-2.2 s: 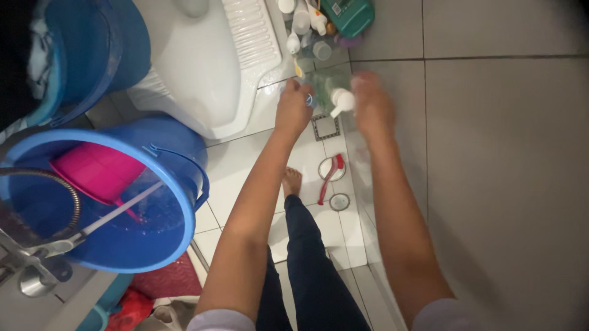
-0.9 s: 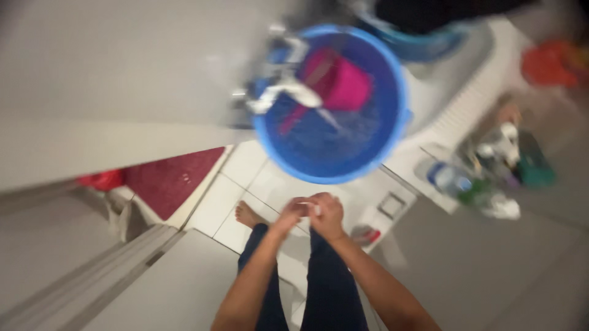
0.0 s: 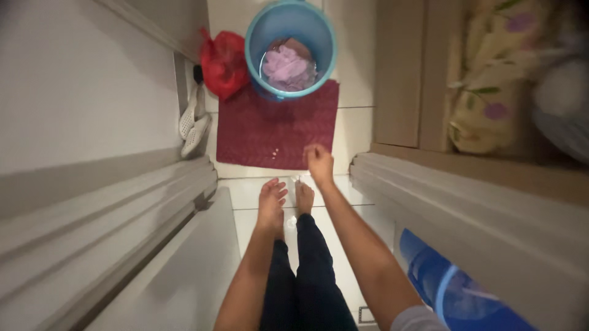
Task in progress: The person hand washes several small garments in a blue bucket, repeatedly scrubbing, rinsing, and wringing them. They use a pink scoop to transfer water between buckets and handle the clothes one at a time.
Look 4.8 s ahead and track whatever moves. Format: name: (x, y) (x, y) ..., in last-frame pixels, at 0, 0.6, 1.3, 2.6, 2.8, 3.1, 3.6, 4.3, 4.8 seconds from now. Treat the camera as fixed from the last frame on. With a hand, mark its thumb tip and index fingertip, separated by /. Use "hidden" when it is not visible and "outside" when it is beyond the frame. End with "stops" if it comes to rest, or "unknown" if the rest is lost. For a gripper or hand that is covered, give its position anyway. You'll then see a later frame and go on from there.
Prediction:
light blue bucket: (290, 50) (337, 70) (385, 250) outside outside outside outside outside outside
pink garment: (285, 67) (285, 67) (285, 67) (285, 67) (285, 67) (285, 67) (285, 67) outside outside
left hand: (274, 186)/(277, 179) (285, 191)/(285, 190) (316, 213)/(301, 197) outside outside outside outside outside outside
right hand: (311, 149)/(306, 150) (341, 87)/(338, 91) (410, 273)/(404, 273) outside outside outside outside outside outside

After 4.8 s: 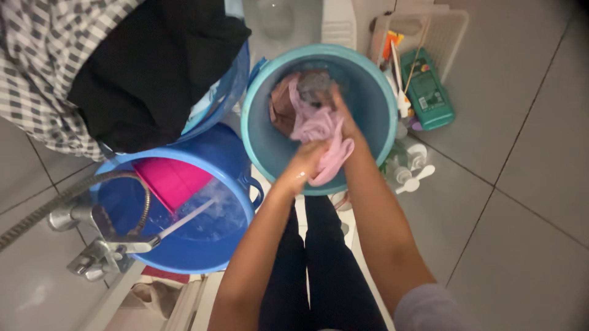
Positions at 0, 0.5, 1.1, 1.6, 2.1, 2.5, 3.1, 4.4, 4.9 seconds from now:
pink garment: (324, 140) (317, 131) (320, 143) (327, 124) (330, 132) (335, 131) (291, 146) (256, 130) (268, 128)
light gray garment: (315, 85) (315, 85) (315, 85) (315, 85) (315, 85) (315, 85) (315, 85) (312, 101) (310, 111)
left hand: (320, 145)/(326, 148) (319, 125)/(331, 127) (305, 127)/(305, 119) (310, 124)/(329, 129) (329, 138)/(340, 135) (349, 154)/(350, 146) (282, 163)/(277, 129) (228, 143)/(206, 126) (260, 153)/(253, 136)
right hand: (325, 99)/(332, 101) (299, 156)/(306, 161) (311, 109)/(309, 107) (312, 145)/(312, 154) (339, 98)/(331, 100) (324, 124)/(330, 113) (302, 138)/(296, 135) (314, 109)/(314, 107) (322, 110)/(324, 111)

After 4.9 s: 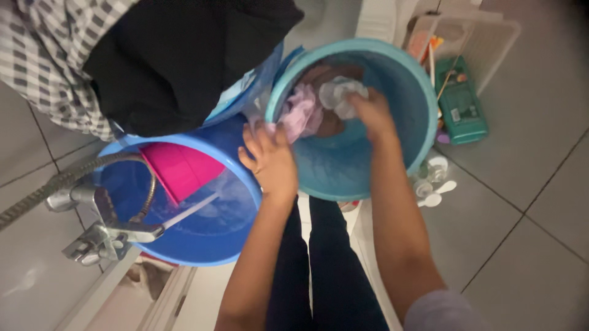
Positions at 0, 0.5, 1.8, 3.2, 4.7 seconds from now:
pink garment: (296, 114) (280, 130) (306, 133) stops
light gray garment: (342, 96) (353, 116) (352, 163) (389, 140) (369, 131)
left hand: (286, 142)/(279, 123) (248, 152)/(236, 130) (292, 144)/(290, 116) (346, 133)/(347, 124) (344, 123)/(354, 124)
right hand: (351, 91)/(351, 91) (366, 117)/(356, 104) (400, 116)/(394, 115) (349, 154)/(345, 143) (389, 96)/(357, 84)

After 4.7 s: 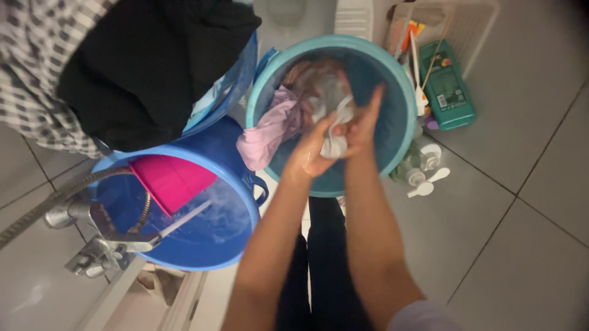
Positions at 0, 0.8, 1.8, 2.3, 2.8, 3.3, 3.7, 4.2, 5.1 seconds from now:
light blue bucket: (331, 116) (331, 116) (331, 116) (331, 116) (331, 116) (331, 116) (331, 116) (331, 116) (342, 141)
pink garment: (270, 131) (270, 131) (270, 131) (270, 131) (270, 131) (304, 96) (326, 89) (355, 105) (301, 158)
light gray garment: (333, 115) (318, 135) hidden hidden hidden hidden hidden hidden hidden
brown bra: (308, 78) (318, 85) (339, 126) (321, 121) (333, 110) (322, 115) (336, 102) (375, 105) (310, 211)
left hand: (330, 117)/(340, 117) (323, 156)/(305, 134) (327, 146)/(327, 145) (309, 126)/(312, 113) (367, 136)/(361, 121) (327, 111)/(297, 95) (341, 122)/(324, 102) (377, 143)/(368, 120) (304, 169)/(290, 144)
right hand: (373, 87)/(342, 77) (330, 87)/(333, 67) (354, 101)/(347, 94) (302, 144)/(310, 144) (364, 115)/(353, 99) (331, 108)/(347, 108) (354, 95)/(336, 91) (372, 101)/(352, 86) (337, 208)/(334, 192)

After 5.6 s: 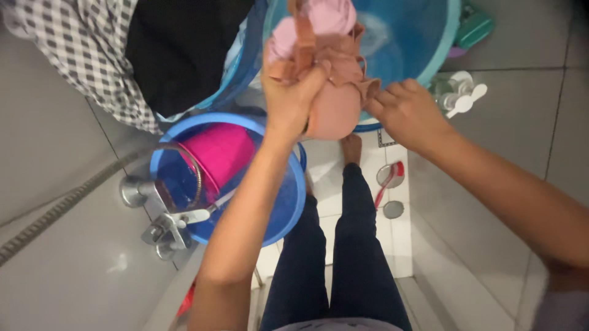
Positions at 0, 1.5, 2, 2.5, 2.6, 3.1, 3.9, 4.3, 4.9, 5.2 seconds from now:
light blue bucket: (377, 37) (397, 195) (405, 202) (372, 151) (373, 152) (368, 151) stops
pink garment: (313, 23) (347, 137) (335, 137) (342, 144) (347, 146) (360, 133) stops
brown bra: (331, 92) (363, 170) (354, 166) (364, 166) (367, 168) (354, 150) (354, 150) (354, 150) (354, 150) hidden
pink water scoop: (216, 158) (216, 158) (216, 158) (216, 158) (216, 158) (216, 158) (276, 106) (279, 111) (278, 112) (259, 101)
metal shower hose: (83, 191) (83, 191) (83, 191) (83, 191) (83, 191) (83, 191) (83, 191) (114, 60) (117, 37) (118, 66)
left hand: (323, 66)/(302, 33) (383, 153)/(371, 138) (372, 150)/(358, 133) (376, 161)/(363, 136) (370, 161)/(363, 141) (372, 182)/(373, 172) (268, 175)/(260, 162) (232, 113)/(183, 87) (145, 78)/(90, 53) (243, 169)/(247, 165)
right hand: (383, 113)/(377, 108) (376, 179)/(381, 178) (377, 184)/(385, 180) (351, 188)/(351, 183) (348, 184)/(349, 177) (397, 147)/(398, 142) (295, 119)/(301, 104) (298, 113)/(297, 89) (300, 111)/(300, 84) (278, 78)/(280, 74)

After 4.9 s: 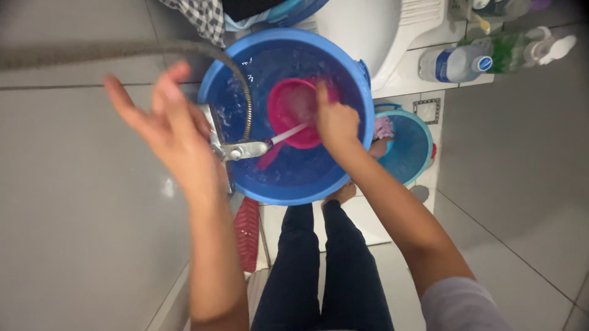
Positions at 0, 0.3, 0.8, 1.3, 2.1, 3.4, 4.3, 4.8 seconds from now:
pink water scoop: (300, 112) (279, 100) (305, 112) (345, 138) (420, 158) (473, 150) (298, 93) (295, 116)
left hand: (168, 92)/(111, 69) (269, 176)/(273, 172) (282, 188)/(269, 173) (312, 210)/(317, 200) (421, 225)/(414, 210) (418, 197)/(432, 174) (238, 170)/(199, 145) (276, 187)/(263, 166)
right hand: (325, 110)/(324, 82) (301, 77)/(302, 72) (335, 95)/(339, 94) (382, 118)/(376, 113) (464, 126)/(450, 132) (471, 145)/(446, 137) (334, 132)/(333, 119) (314, 141)/(315, 150)

